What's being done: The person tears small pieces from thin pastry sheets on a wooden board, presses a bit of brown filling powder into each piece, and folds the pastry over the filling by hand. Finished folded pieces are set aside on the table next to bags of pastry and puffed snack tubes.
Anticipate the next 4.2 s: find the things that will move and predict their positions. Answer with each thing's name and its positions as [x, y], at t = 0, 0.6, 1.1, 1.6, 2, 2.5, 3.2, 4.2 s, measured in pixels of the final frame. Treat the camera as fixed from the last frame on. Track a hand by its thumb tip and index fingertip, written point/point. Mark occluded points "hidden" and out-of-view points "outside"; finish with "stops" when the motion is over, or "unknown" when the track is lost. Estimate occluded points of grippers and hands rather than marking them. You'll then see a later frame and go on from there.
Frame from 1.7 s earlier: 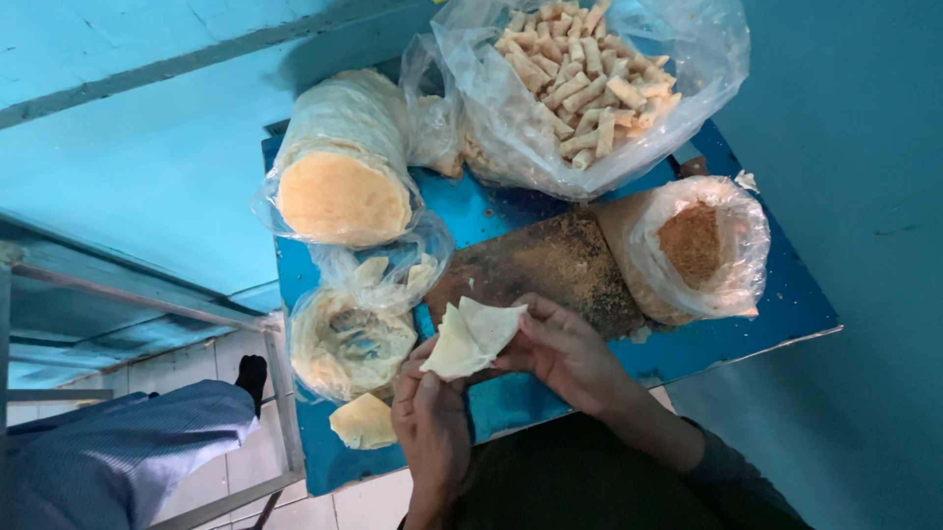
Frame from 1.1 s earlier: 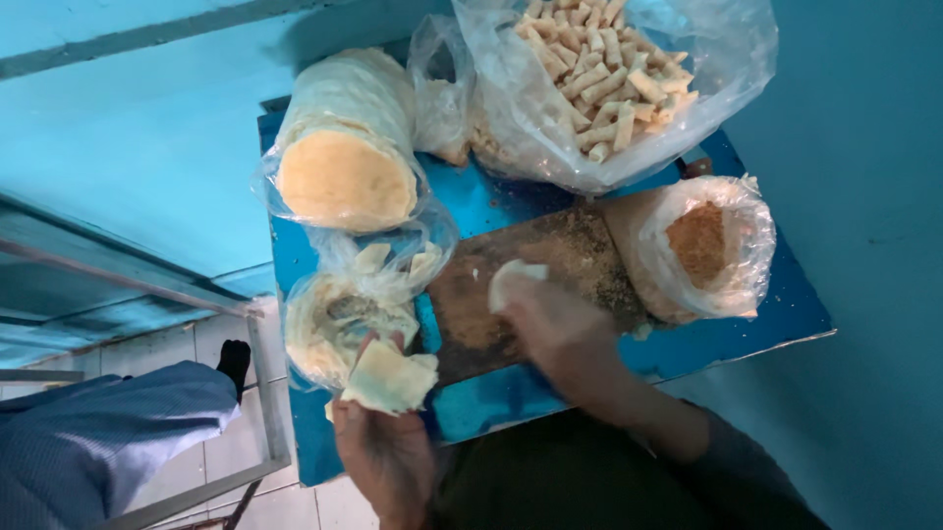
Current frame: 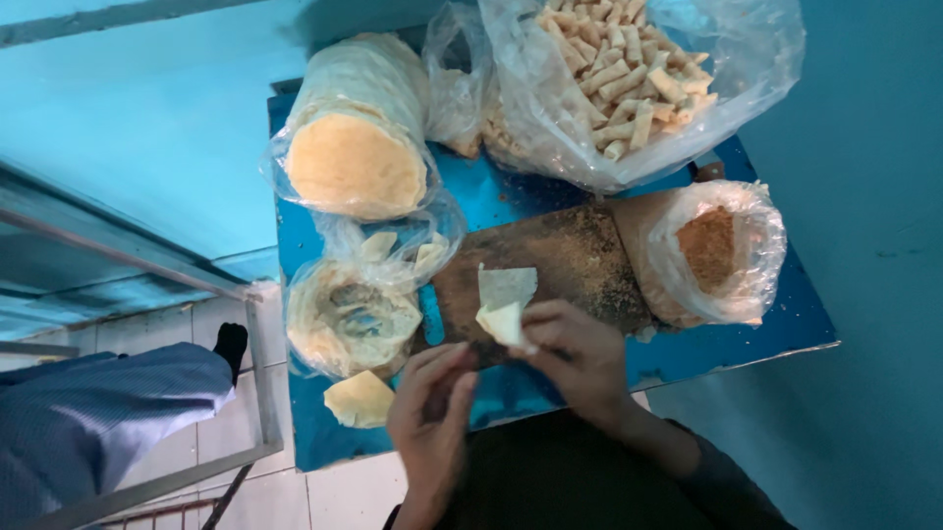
folded bunch of pastry sheets: [502, 324] [488, 340] [485, 335] [488, 346] [492, 341] [448, 361] [431, 374] [417, 396]
ragged thin pastry piece: hidden hidden hidden hidden [511, 324] [535, 323] [507, 314] [519, 313]
left hand: [464, 379]/[459, 357] [475, 369]/[482, 353] [469, 366]/[482, 348] [465, 367]/[474, 365] [475, 380]/[473, 367] [445, 378]/[436, 382] [439, 395]/[440, 359] [491, 337]/[480, 316]
right hand: [520, 350]/[522, 340] [489, 378]/[495, 354] [490, 364]/[494, 348] [514, 348]/[505, 343] [543, 337]/[523, 321] [567, 312]/[556, 299] [518, 355]/[511, 328] [538, 328]/[549, 309]

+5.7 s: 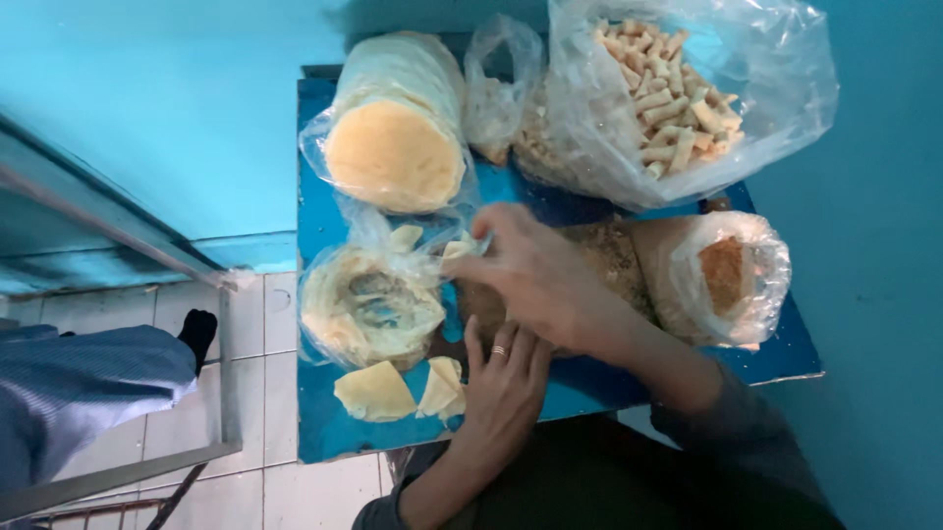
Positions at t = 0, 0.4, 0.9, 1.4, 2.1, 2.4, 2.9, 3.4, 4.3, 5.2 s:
left hand: [535, 367]/[541, 334] [546, 366]/[551, 329] [550, 365]/[547, 337] [539, 372]/[539, 333] [511, 364]/[513, 328] [505, 361]/[507, 331] [474, 354]/[468, 344] [479, 369]/[469, 350] [496, 369]/[493, 358] [499, 367]/[495, 341]
right hand: [495, 296]/[455, 275] [422, 318]/[424, 311] [422, 318]/[426, 319] [443, 333]/[451, 335] [561, 317]/[523, 295] [547, 289]/[519, 251] [704, 276]/[704, 246] [706, 314]/[709, 263] [536, 350]/[534, 327] [561, 346]/[572, 311]

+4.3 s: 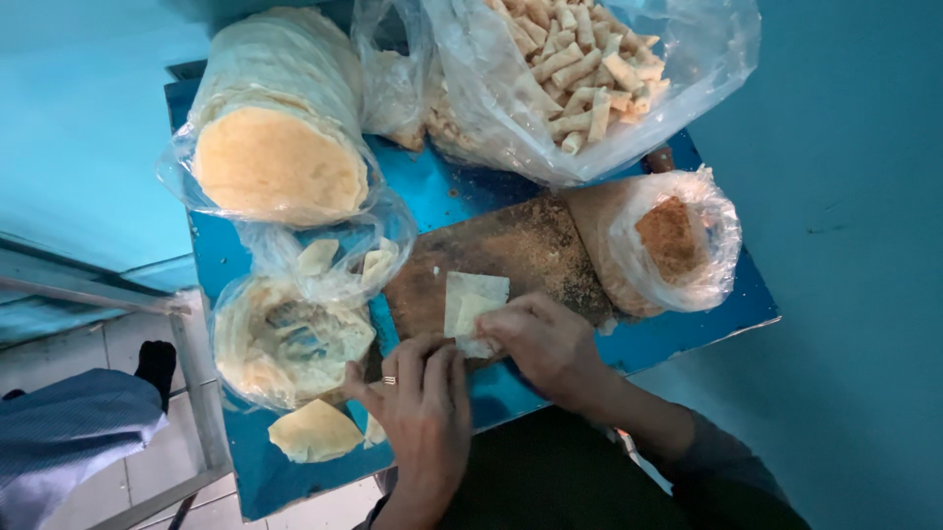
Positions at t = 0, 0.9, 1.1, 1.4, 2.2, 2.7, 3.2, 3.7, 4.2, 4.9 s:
ragged thin pastry piece: [477, 336] [488, 328] [485, 327] [489, 323] [484, 321] [479, 317] [473, 321] [477, 322] [474, 313] [472, 310]
left hand: [458, 362]/[452, 352] [461, 361]/[451, 335] [464, 364]/[451, 351] [477, 357]/[470, 344] [481, 352]/[477, 331] [466, 359]/[467, 328] [467, 328]/[459, 317] [471, 326]/[461, 315] [464, 309]/[453, 304] [467, 306]/[453, 280]
right hand: [495, 336]/[488, 316] [522, 326]/[527, 289] [516, 329]/[519, 295] [514, 330]/[518, 295] [498, 336]/[495, 311] [499, 359]/[486, 325] [483, 319]/[480, 309] [484, 315]/[490, 301] [486, 320]/[484, 304] [484, 312]/[482, 297]

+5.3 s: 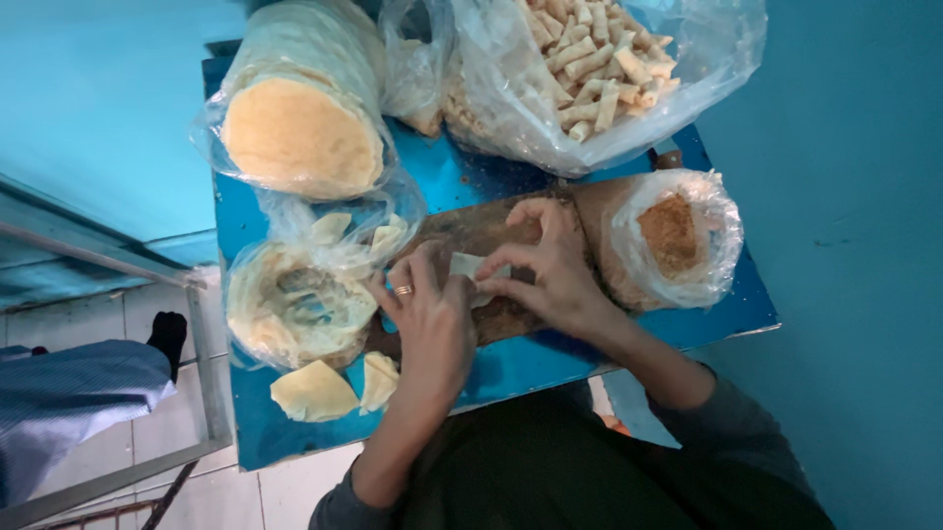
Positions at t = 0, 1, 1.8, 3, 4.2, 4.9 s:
left hand: [464, 292]/[459, 264] [445, 285]/[445, 267] [444, 302]/[423, 287] [458, 314]/[451, 303] [453, 305]/[456, 282] [463, 291]/[456, 280]
right hand: [488, 289]/[486, 272] [474, 271]/[467, 255] [709, 96]/[754, 46] [477, 332]/[468, 292] [492, 281]/[487, 241] [492, 274]/[487, 239]

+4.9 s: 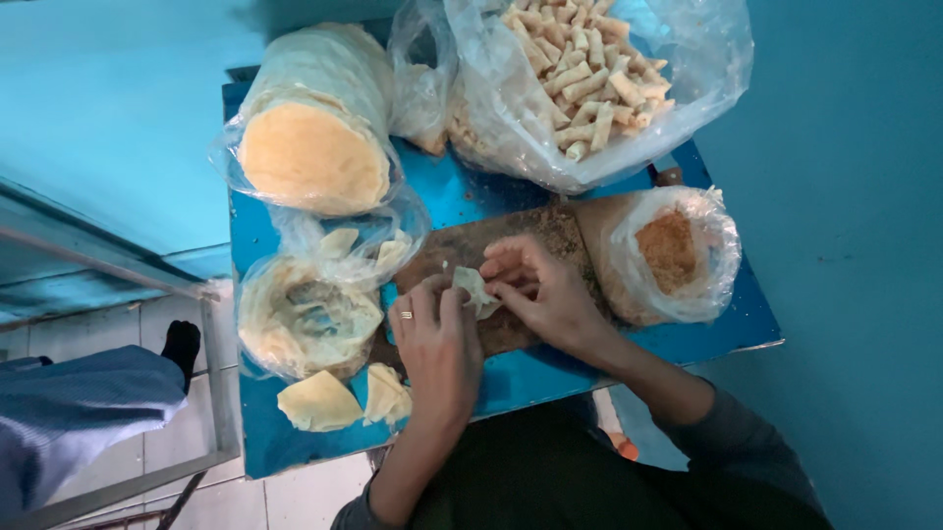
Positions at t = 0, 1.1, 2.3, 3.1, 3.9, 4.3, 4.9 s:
left hand: [468, 304]/[460, 294] [458, 291]/[445, 264] [470, 319]/[459, 311] [476, 325]/[465, 318] [467, 340]/[466, 320] [468, 334]/[467, 318] [464, 319]/[457, 292]
right hand: [496, 288]/[491, 253] [474, 288]/[475, 265] [511, 309]/[504, 293] [513, 304]/[509, 298] [501, 318]/[496, 300] [495, 332]/[490, 315] [485, 317]/[486, 298]

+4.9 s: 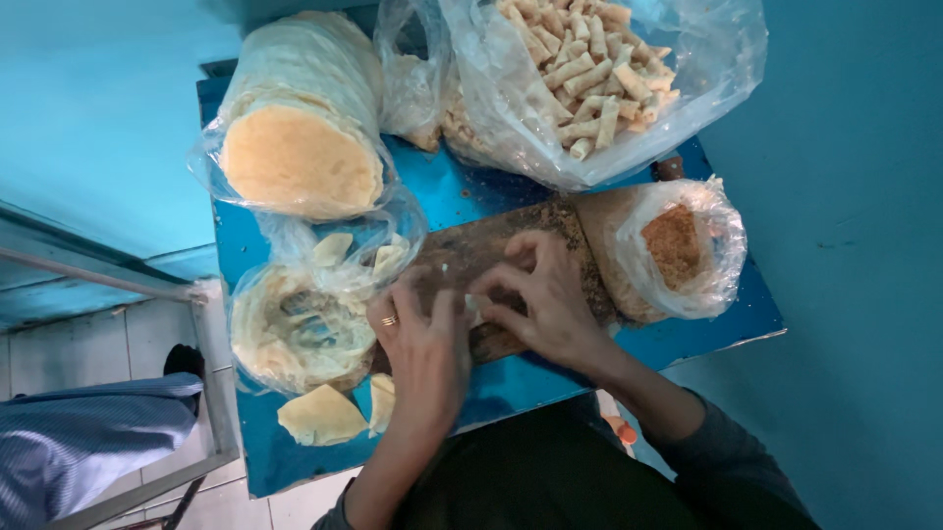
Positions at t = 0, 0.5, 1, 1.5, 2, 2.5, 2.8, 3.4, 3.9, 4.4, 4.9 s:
squarish thin pastry piece: [473, 309] [475, 305] [468, 308] [469, 290] [469, 299] [485, 312] [480, 319] [493, 374] [486, 372] [487, 354] [496, 339]
left hand: [463, 317]/[455, 290] [468, 327]/[461, 307] [437, 337]/[428, 303] [428, 340]/[413, 309] [453, 338]/[433, 307] [479, 328]/[477, 307] [475, 333]/[479, 320] [473, 367]/[475, 359] [475, 367]/[474, 362] [467, 357]/[473, 347] [475, 354]/[480, 338]
right hand: [484, 314]/[484, 295] [492, 319]/[488, 305] [477, 301]/[484, 286] [486, 241]/[491, 226] [486, 306]/[482, 256] [494, 332]/[510, 273] [491, 343]/[511, 275] [516, 355]/[487, 300] [501, 368]/[502, 338] [507, 352]/[513, 298] [504, 359]/[514, 306]

